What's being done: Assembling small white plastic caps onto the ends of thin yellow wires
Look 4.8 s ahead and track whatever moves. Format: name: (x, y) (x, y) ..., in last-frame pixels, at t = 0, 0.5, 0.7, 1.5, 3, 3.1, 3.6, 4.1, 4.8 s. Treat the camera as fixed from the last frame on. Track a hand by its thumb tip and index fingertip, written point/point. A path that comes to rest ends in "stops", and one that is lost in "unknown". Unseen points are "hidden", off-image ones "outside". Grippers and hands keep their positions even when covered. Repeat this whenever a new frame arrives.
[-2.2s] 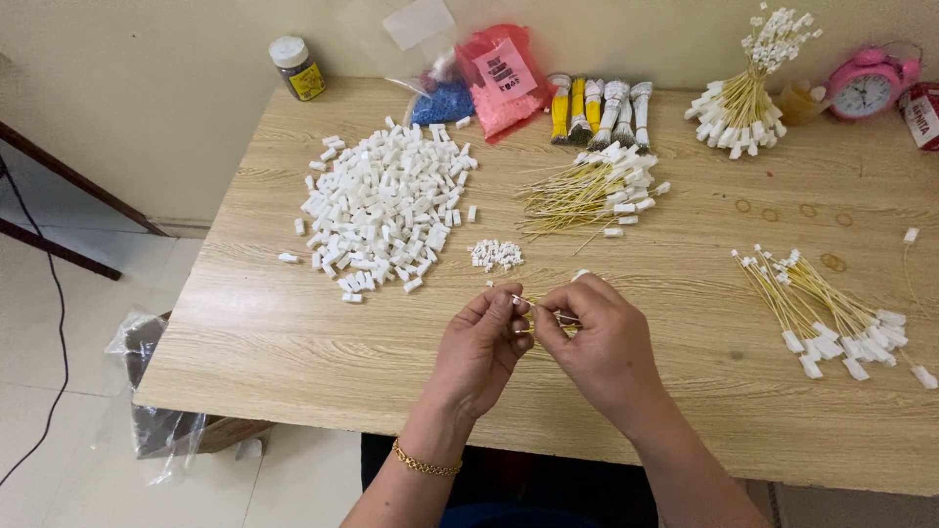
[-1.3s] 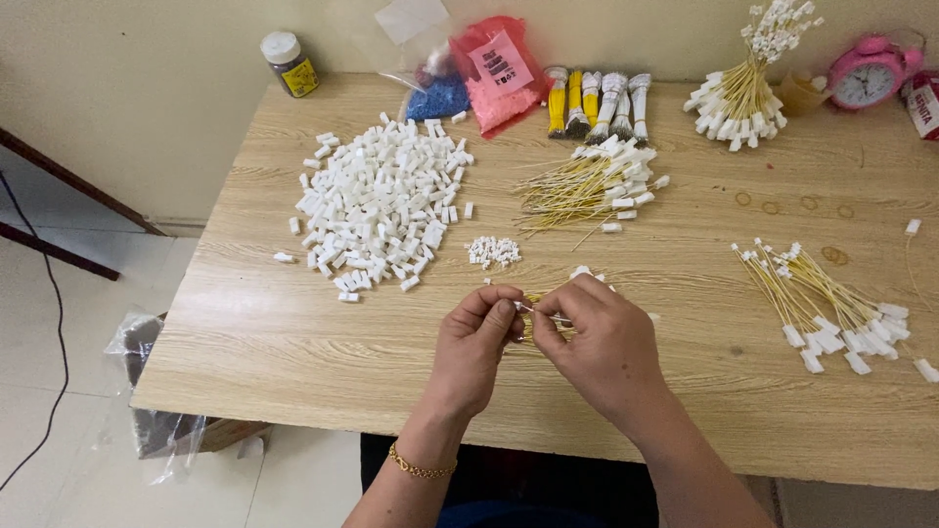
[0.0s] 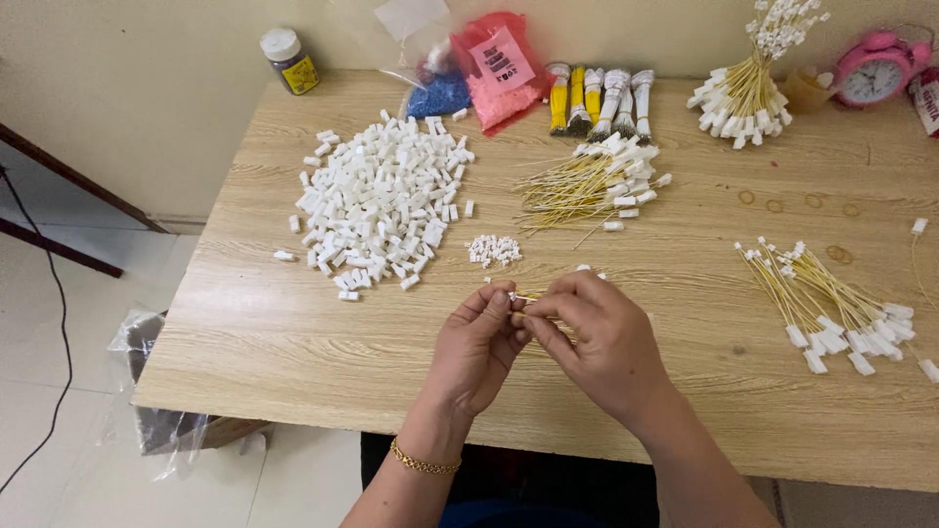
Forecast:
yellow wire with white connector: (540, 302) (559, 311) (559, 311) (555, 311) hidden hidden hidden hidden hidden
yellow wire with white connector: (590, 235) (590, 235) (590, 235) (590, 235) (590, 235) (586, 228) (575, 251) (569, 294) (550, 307)
left hand: (501, 295)/(511, 288) (509, 296)/(518, 290) (510, 296)/(518, 290) (514, 302)/(520, 294) (493, 306)/(496, 296) (488, 307)/(492, 296) (569, 294)/(554, 252) (508, 302)/(512, 309) (473, 288)/(472, 280)
right hand: (531, 317)/(531, 317) (544, 307)/(545, 317) (544, 305)/(548, 313) (537, 305)/(545, 313) (611, 230)/(621, 217) (608, 230)/(614, 217) (593, 279)/(598, 267) (636, 299)/(643, 283) (543, 316)/(541, 312)

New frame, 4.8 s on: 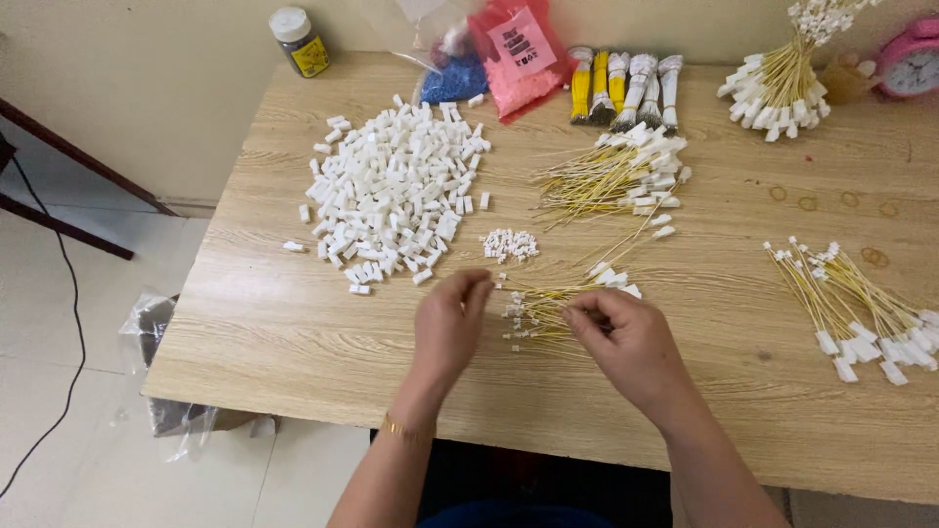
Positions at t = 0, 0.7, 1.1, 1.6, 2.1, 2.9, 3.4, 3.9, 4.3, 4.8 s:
small white plastic cap: hidden hidden (527, 289) (540, 303) (540, 303) (534, 303) (537, 309) stops
left hand: (493, 286)/(491, 277) (504, 262)/(493, 262) (513, 278)/(519, 285) (525, 293)/(539, 290) (526, 293)/(540, 291) (518, 300)/(526, 299) (525, 303)/(531, 300) (537, 294)/(545, 300) (537, 298)/(547, 301) (528, 299)/(533, 299)
right hand: (567, 318)/(564, 313) (568, 297)/(567, 294) (564, 310)/(568, 307) (570, 316)/(568, 326) (578, 308)/(571, 324) (583, 309)/(580, 322) (579, 314)/(582, 323) (573, 319)/(569, 315) (574, 317)/(573, 321) (577, 310)/(581, 311)

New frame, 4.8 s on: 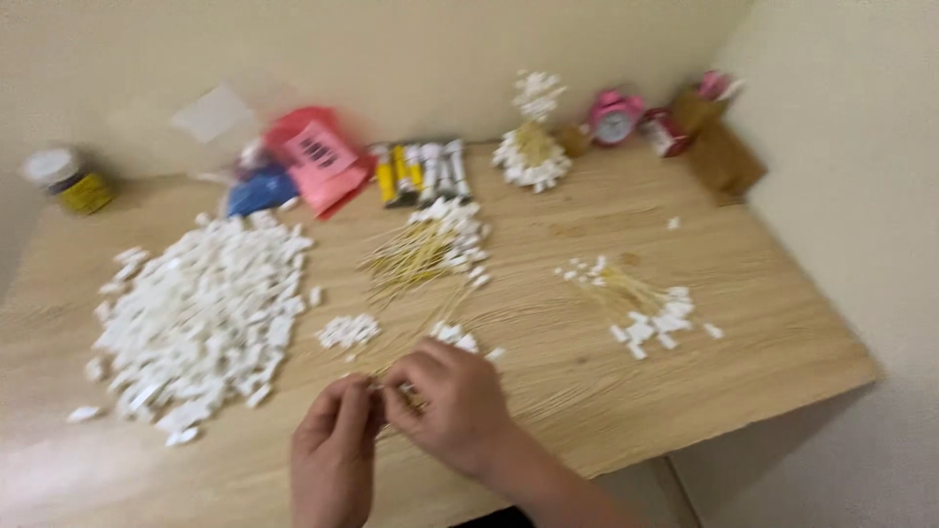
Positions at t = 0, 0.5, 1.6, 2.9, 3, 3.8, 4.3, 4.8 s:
yellow wire with white connector: (403, 390) (412, 386) (403, 388) (414, 392) (414, 392) (444, 375) (420, 385) (388, 385)
small white plastic cap: (378, 389) (378, 389) (373, 382) (385, 388) (384, 388) (414, 364) (391, 379) (358, 381)
left hand: (362, 387)/(368, 384) (371, 399)/(371, 383) (366, 393)/(368, 381) (379, 399)/(379, 387) (375, 402)/(377, 389) (408, 372)/(411, 360) (390, 388)/(382, 379) (348, 385)/(356, 367)
right hand: (391, 388)/(393, 387) (397, 379)/(401, 380) (388, 386)/(392, 385) (399, 397)/(407, 397) (399, 397)/(405, 398) (439, 383)/(442, 380) (407, 399)/(409, 397) (375, 397)/(373, 399)

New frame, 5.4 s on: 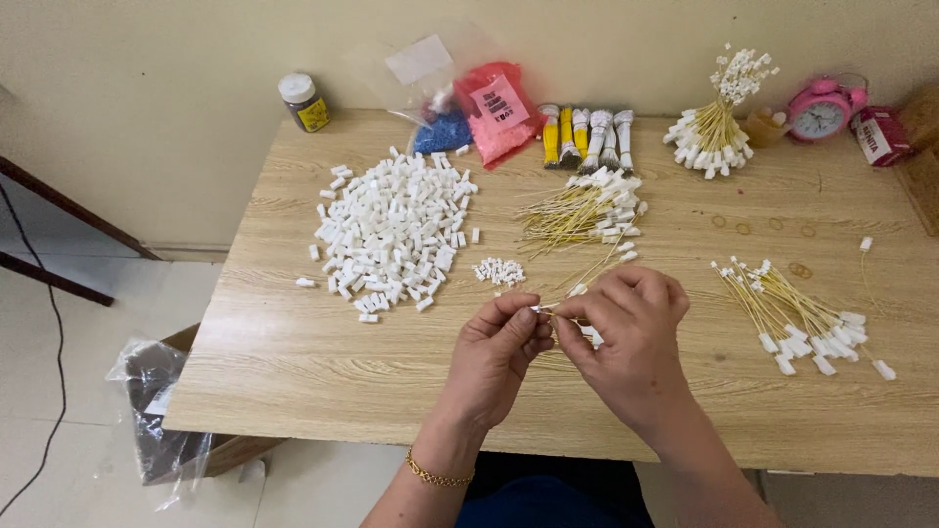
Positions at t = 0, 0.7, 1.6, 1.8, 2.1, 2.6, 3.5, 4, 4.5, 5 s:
yellow wire with white connector: (599, 271) (599, 271) (599, 271) (599, 271) (599, 271) (595, 278) (587, 288) (587, 272) (555, 303) (562, 311)
left hand: (530, 312)/(535, 298) (529, 306)/(533, 298) (529, 297)/(534, 291) (534, 299)/(538, 292) (517, 311)/(521, 306) (505, 322)/(506, 310) (581, 290)/(587, 298) (528, 282)/(531, 289) (534, 297)/(535, 307) (517, 324)/(515, 324)
right hand: (557, 312)/(558, 319) (548, 300)/(553, 308) (542, 294)/(546, 302) (546, 293)/(548, 299) (540, 309)/(542, 310) (624, 264)/(620, 255) (602, 288)/(598, 270) (653, 269)/(653, 250) (548, 296)/(544, 302) (555, 312)/(552, 315)

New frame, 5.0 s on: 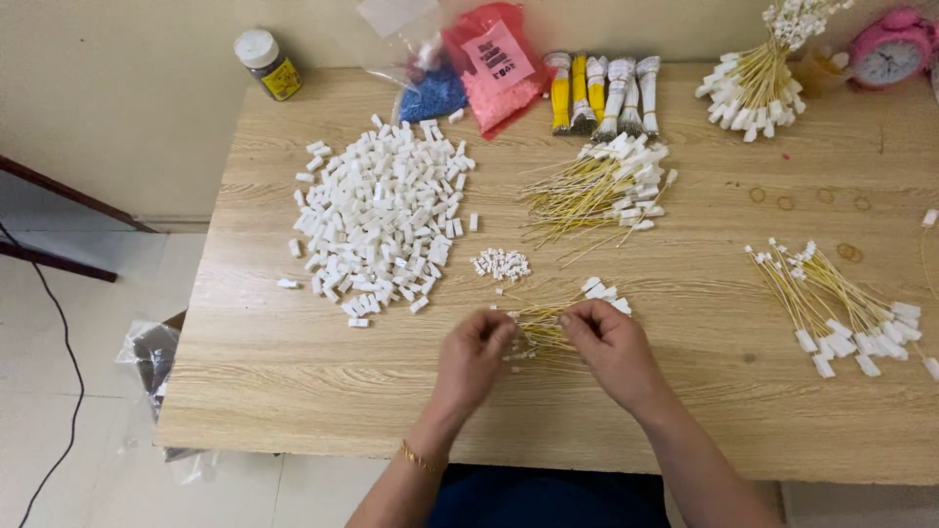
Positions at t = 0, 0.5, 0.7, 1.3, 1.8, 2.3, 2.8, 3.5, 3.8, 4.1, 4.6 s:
yellow wire with white connector: (572, 317) (576, 320) (578, 316) (584, 318) (583, 327) (586, 334) (583, 331) (583, 323) (573, 317) (563, 310) (580, 316)
left hand: (521, 331)/(519, 330) (490, 276)/(484, 273) (484, 279)/(479, 278) (494, 279)/(485, 275) (524, 298)/(533, 290) (531, 306)/(543, 299) (531, 308)/(543, 299) (538, 307)/(547, 303) (527, 296)/(539, 291) (519, 292)/(529, 285) (534, 298)/(545, 294)
right hand: (564, 321)/(561, 323) (563, 324)/(561, 327) (562, 315)/(561, 320) (567, 314)/(562, 317) (559, 321)/(563, 320) (569, 322)/(572, 329) (573, 313)/(571, 327) (565, 314)/(569, 323) (566, 317)/(560, 311) (552, 343)/(547, 331) (564, 308)/(563, 297)

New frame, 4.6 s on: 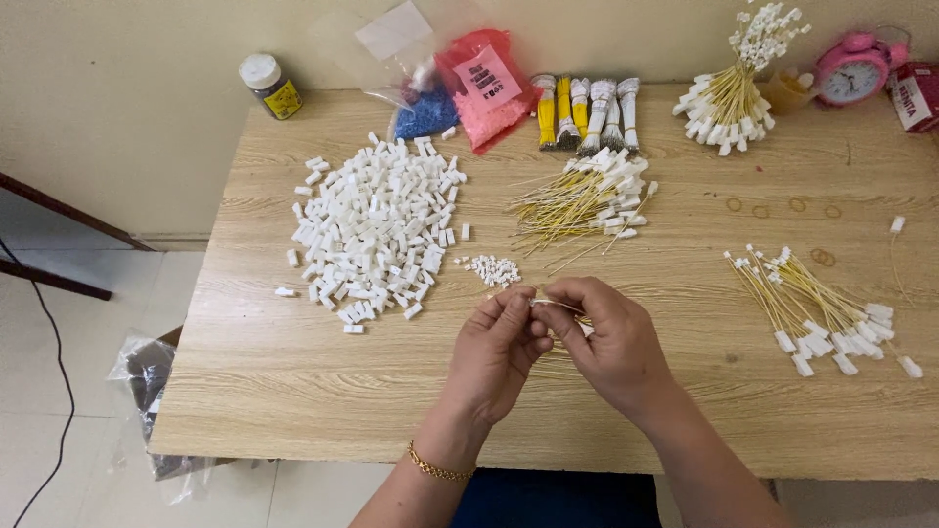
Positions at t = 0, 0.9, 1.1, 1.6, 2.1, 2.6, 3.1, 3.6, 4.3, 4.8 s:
yellow wire with white connector: (618, 232) (618, 232) (618, 232) (618, 232) (618, 232) (618, 232) (618, 232) (618, 232) (639, 222) (615, 304)
left hand: (521, 297)/(532, 294) (518, 299)/(528, 293) (521, 301)/(531, 293) (523, 302)/(533, 296) (525, 304)/(534, 298) (528, 307)/(536, 301) (527, 302)/(535, 298) (500, 324)/(506, 317) (501, 317)/(506, 306) (623, 318)/(610, 277)
right hand: (547, 302)/(546, 292) (546, 314)/(550, 313) (549, 313)/(552, 317) (553, 309)/(558, 322) (554, 310)/(561, 322) (554, 310)/(562, 323) (545, 310)/(551, 315) (663, 220)/(660, 214) (669, 219)/(673, 212) (624, 320)/(616, 299)

